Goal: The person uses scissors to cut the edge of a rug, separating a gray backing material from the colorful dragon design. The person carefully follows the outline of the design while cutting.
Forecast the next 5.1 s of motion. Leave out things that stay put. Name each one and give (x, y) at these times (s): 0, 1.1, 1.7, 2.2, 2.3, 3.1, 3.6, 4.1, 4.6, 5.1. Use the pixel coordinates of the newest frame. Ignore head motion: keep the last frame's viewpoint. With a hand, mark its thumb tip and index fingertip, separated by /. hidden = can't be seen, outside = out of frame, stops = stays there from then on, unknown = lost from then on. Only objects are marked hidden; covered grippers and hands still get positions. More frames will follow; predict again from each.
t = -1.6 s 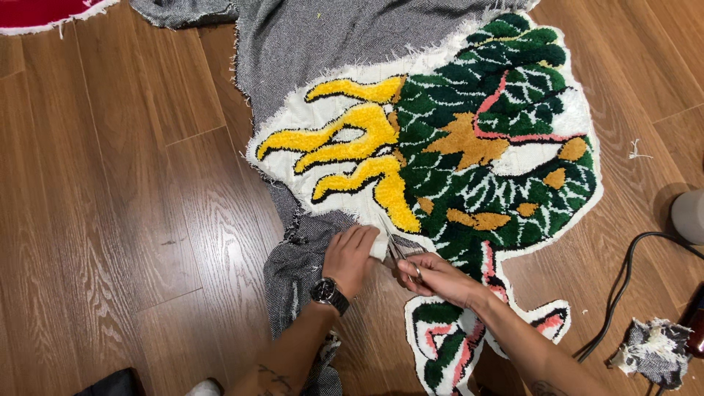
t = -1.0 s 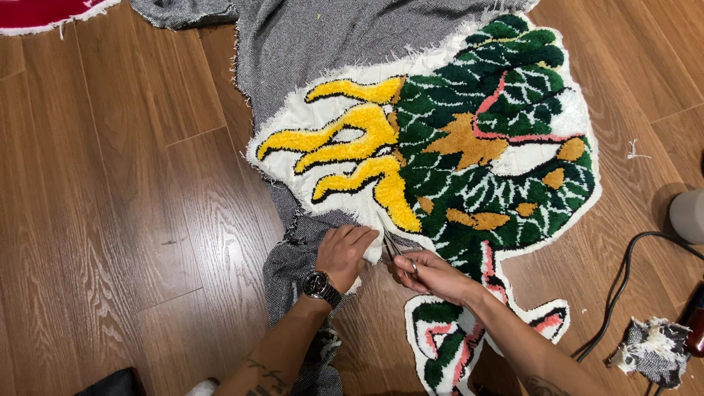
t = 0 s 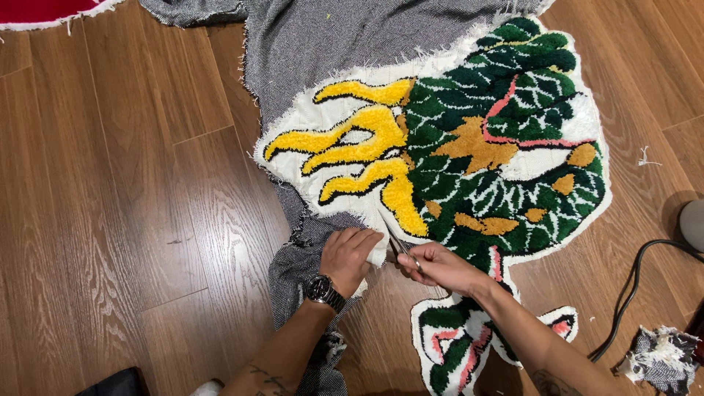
metal scissors: (399, 246) (393, 246) (372, 250) (360, 249) (360, 249) (375, 230) (372, 223) (372, 219) (370, 223) (380, 221)
left hand: (367, 254)/(382, 238) (363, 255)/(379, 236) (358, 247)/(374, 230) (345, 247)/(365, 231) (344, 249)/(365, 233) (355, 243)/(362, 216) stops
right hand: (398, 255)/(410, 272) (384, 250)/(391, 270) (372, 244)/(370, 263) (361, 237)/(362, 257) (360, 238)/(364, 259) (374, 237)/(366, 261) (368, 227)/(360, 255) (367, 226)/(359, 257) (365, 230)/(362, 252) (385, 227)/(381, 257)

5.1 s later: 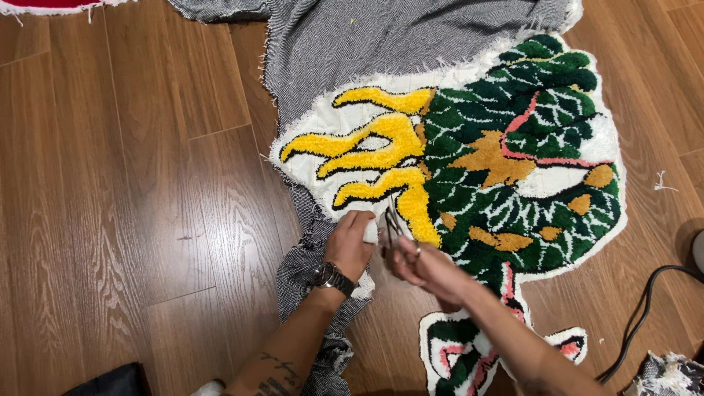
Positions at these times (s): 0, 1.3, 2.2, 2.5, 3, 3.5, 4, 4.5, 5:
metal scissors: (395, 228) (410, 200) (408, 197) (405, 198) (398, 200) (395, 206) (390, 205) (378, 197) (381, 197)
gray backing fabric: (304, 275) (307, 276) (306, 280) (306, 283) (307, 282) (307, 283) (308, 284) stops
left hand: (368, 244)/(373, 217) (372, 241)/(382, 219) (373, 237)/(381, 219) (375, 236)/(383, 219) (375, 234)/(384, 219) (375, 236)/(384, 220) stops
right hand: (400, 234)/(393, 263) (426, 203)/(440, 219) (425, 205)/(437, 203) (420, 206)/(431, 207) (403, 210)/(430, 204) (406, 215)/(421, 228) (402, 212)/(413, 224) (390, 207)/(413, 201) (390, 204)/(411, 198)

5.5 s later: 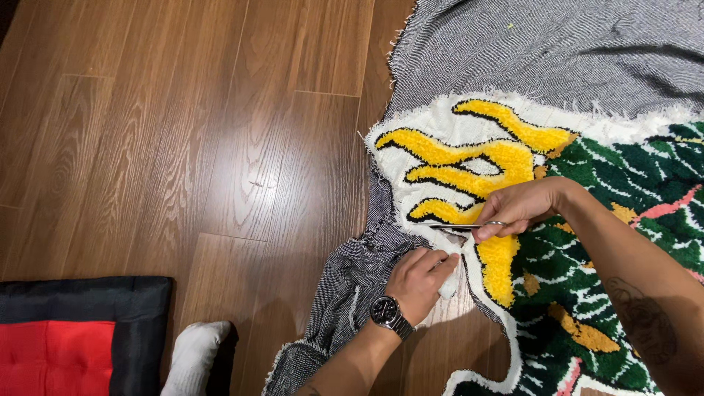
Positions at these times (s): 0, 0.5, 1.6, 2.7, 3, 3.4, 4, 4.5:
metal scissors: (462, 225) (459, 227) (440, 226) (527, 243) (556, 270) (637, 258) (553, 317) (524, 317)
gray backing fabric: (353, 286) (351, 287) (352, 285) (356, 293) (349, 306) (343, 294) (348, 282) (370, 295)
left hand: (438, 273)/(456, 261) (442, 270)/(453, 264) (427, 274)/(457, 260) (403, 323)/(402, 263) (374, 287)/(392, 240) (380, 241)/(384, 213) (392, 240)/(384, 215) (463, 345)/(491, 305)
right hand: (478, 240)/(490, 245) (473, 241)/(482, 246) (457, 239)/(461, 251) (544, 265)/(531, 278) (556, 304)/(584, 320) (579, 279)/(596, 302) (518, 329)/(543, 335) (497, 329)/(515, 335)

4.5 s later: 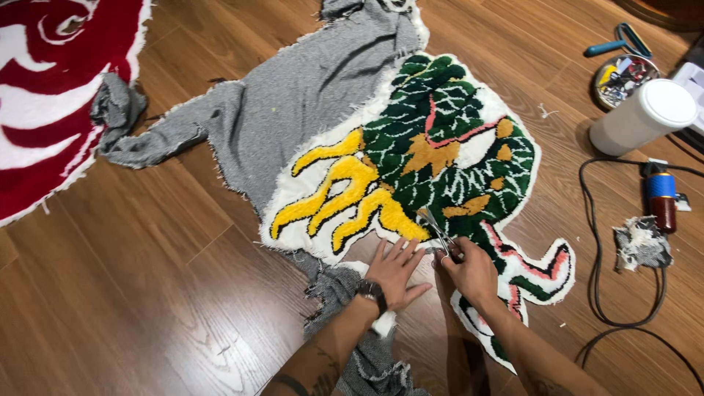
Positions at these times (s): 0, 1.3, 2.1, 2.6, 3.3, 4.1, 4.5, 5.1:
metal scissors: (442, 236) (488, 237) (361, 274) (360, 286) (356, 293) stops
gray backing fabric: (354, 319) (354, 319) (347, 323) (343, 330) (340, 336) (327, 331) (334, 332) (337, 341)
left hand: (431, 286)/(422, 250) (378, 254)/(372, 239) (339, 268)/(333, 268) (336, 271)/(332, 267) (331, 273)/(329, 268) (330, 262)/(315, 287) (320, 271)/(306, 272) (329, 263)/(305, 274)
right hand: (440, 258)/(451, 250) (463, 255)/(476, 257) (374, 298)/(375, 287) (368, 298)/(370, 303) (357, 300)/(362, 308) (353, 306)/(357, 309) stops

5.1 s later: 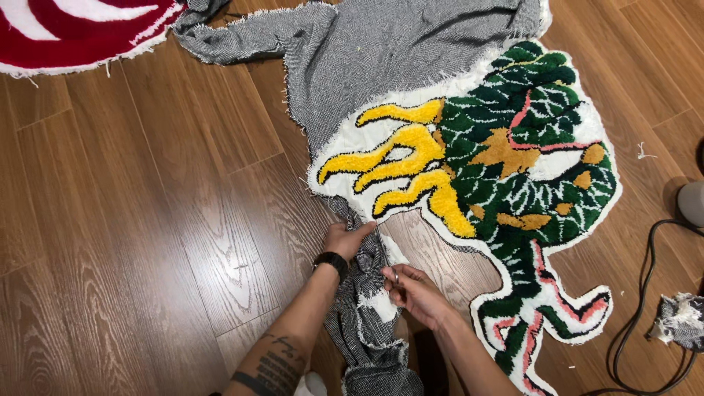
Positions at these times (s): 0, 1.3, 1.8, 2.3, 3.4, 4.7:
metal scissors: (387, 259) (400, 227) (397, 264) (385, 258) (380, 251) (375, 239)
left hand: (376, 221)/(343, 224) (371, 226)/(350, 226) (370, 222)/(347, 227) (372, 228)/(348, 232) (368, 233)/(350, 238) (366, 232)/(350, 236)
right hand: (384, 273)/(388, 277) (382, 243)/(394, 237) (396, 276)/(389, 284) (381, 262)/(389, 279) (379, 258)/(384, 269) (372, 247)/(382, 262)

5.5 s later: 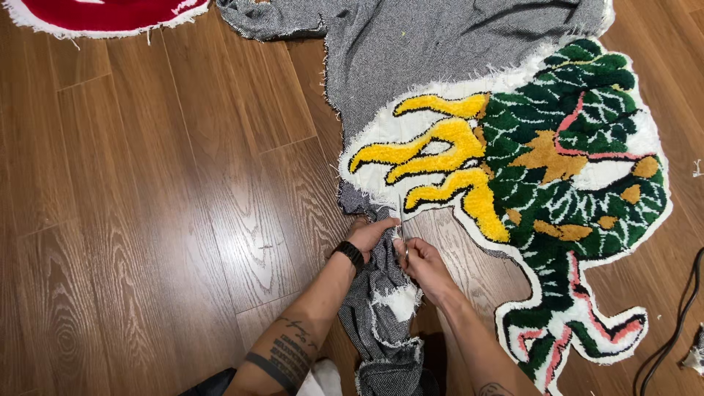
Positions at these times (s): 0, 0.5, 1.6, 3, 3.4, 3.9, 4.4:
metal scissors: (401, 228) (401, 226) (400, 218) (401, 212) (407, 201) (412, 205) (419, 205)
gray backing fabric: (378, 290) (378, 289) (377, 288) (378, 283) (383, 281) (388, 278) (391, 273)
left hand: (390, 227)/(376, 227) (395, 203)/(363, 213) (398, 207)/(375, 215) (405, 191)/(366, 208) (405, 190)/(361, 211) (403, 194)/(368, 214) (402, 197)/(375, 216)
right hand: (396, 239)/(401, 253) (395, 235)/(395, 250) (392, 221)/(391, 240) (394, 218)/(394, 234) (406, 213)/(405, 231) (413, 215)/(411, 229) (423, 218)/(433, 230)

